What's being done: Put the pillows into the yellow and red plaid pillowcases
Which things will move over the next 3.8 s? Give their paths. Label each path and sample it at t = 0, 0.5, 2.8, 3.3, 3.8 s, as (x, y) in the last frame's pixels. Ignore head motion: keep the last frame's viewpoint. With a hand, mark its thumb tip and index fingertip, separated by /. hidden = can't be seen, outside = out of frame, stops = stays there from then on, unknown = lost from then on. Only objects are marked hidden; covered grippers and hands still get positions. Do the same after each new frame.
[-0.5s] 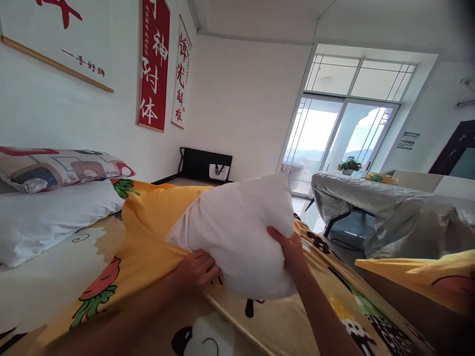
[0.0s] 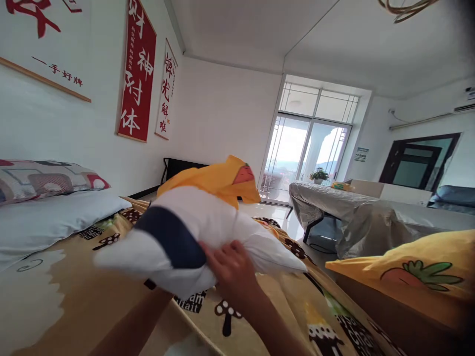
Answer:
white pillow with navy side panel: (194, 235) (209, 287) (209, 339) stops
yellow carrot-print pillowcase: (158, 238) (196, 227) hidden (213, 256) (208, 247)
right hand: (214, 262)/(198, 246) (194, 335)/(184, 319) unknown

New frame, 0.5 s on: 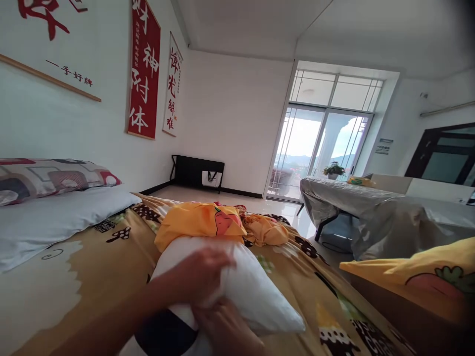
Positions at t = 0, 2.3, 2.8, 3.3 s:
white pillow with navy side panel: (215, 282) (215, 333) stops
yellow carrot-print pillowcase: (200, 222) hidden (217, 253) (214, 243)

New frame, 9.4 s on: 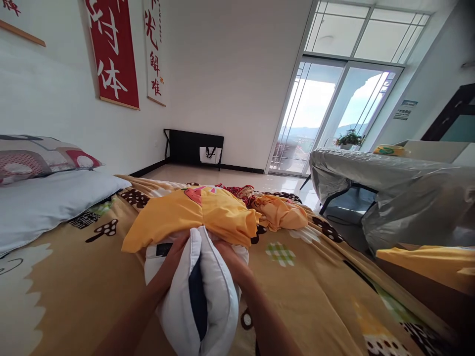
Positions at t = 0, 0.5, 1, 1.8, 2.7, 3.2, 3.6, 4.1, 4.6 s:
white pillow with navy side panel: (200, 285) (201, 261) (200, 269) (195, 264) (208, 274) (207, 275) (215, 281) (214, 287) (210, 292)
yellow carrot-print pillowcase: (197, 215) (197, 215) (197, 215) (193, 206) (184, 213) (183, 215) (182, 217) stops
right hand: (203, 255)/(210, 264) (205, 269)/(211, 233) (200, 256)/(201, 237) (198, 283)/(180, 252) (231, 266)/(220, 248) (215, 239)/(206, 239) (220, 250)/(215, 255) (220, 257)/(217, 258) (222, 271)/(201, 255)

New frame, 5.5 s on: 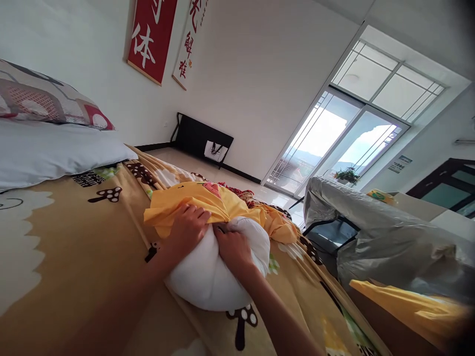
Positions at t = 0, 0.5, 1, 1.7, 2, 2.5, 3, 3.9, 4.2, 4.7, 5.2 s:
white pillow with navy side panel: (215, 265) (237, 260) (237, 265) (221, 263) (240, 255) (235, 260) (232, 258) (238, 262) (235, 252) (251, 248) (248, 254)
yellow carrot-print pillowcase: (197, 205) (215, 203) (214, 205) (200, 207) (202, 207) (223, 205) (219, 203) (216, 208) (207, 204) (205, 210) (202, 217)
left hand: (204, 221)/(207, 219) (209, 224)/(212, 219) (228, 235)/(234, 234) (217, 225)/(217, 228) (227, 244)/(231, 246) (213, 236)/(222, 228) (207, 232)/(211, 231) (210, 241)/(214, 243) (207, 240)/(215, 242) (220, 247)/(220, 252) (234, 249)/(244, 245)
right hand: (221, 237)/(217, 233) (259, 242)/(255, 230) (244, 246)/(240, 248) (211, 285)/(219, 244) (218, 252)/(217, 242) (245, 251)/(248, 237) (244, 245)/(246, 233) (251, 245)/(254, 238) (237, 245)/(235, 233) (225, 243)/(221, 234) (209, 259)/(206, 246)

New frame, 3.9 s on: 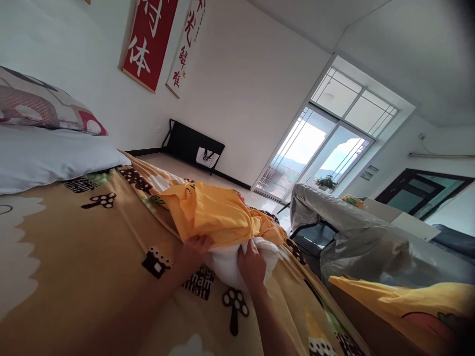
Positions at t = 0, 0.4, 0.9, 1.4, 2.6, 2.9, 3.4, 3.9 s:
white pillow with navy side panel: (232, 262) (229, 252) (243, 248) (241, 254) (216, 261) (220, 271) (209, 276) (225, 293)
yellow carrot-print pillowcase: (212, 213) (204, 208) (202, 214) (201, 220) (188, 209) (197, 214) (197, 217) (205, 229)
left hand: (206, 243)/(209, 245) (204, 242)/(211, 243) (216, 248)/(216, 252) (229, 248)/(238, 245) (204, 226)/(206, 207) (222, 232)/(225, 227) (216, 233)/(214, 231) (224, 260)/(234, 263)
right hand: (243, 246)/(246, 239) (231, 246)/(229, 235) (220, 244)/(216, 237) (205, 260)/(203, 248) (224, 246)/(229, 233) (221, 277)/(223, 257) (214, 259)/(218, 270) (228, 254)/(223, 261)

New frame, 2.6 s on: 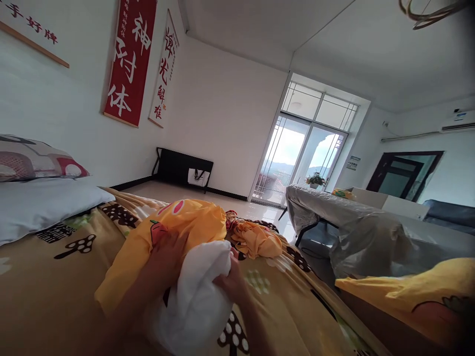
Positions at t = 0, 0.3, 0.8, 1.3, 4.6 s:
white pillow with navy side panel: (199, 292) (196, 304) (191, 312) (214, 330) (248, 314)
yellow carrot-print pillowcase: (167, 237) (171, 242) (174, 245) (182, 257) (222, 184)
left hand: (185, 253)/(187, 232) (198, 257)/(203, 251) (195, 259)/(195, 257) (205, 289)/(218, 290) unknown
right hand: (206, 272)/(212, 256) (196, 310)/(201, 286) (195, 289)/(203, 303) (215, 280)/(210, 289) (238, 227)/(245, 206)

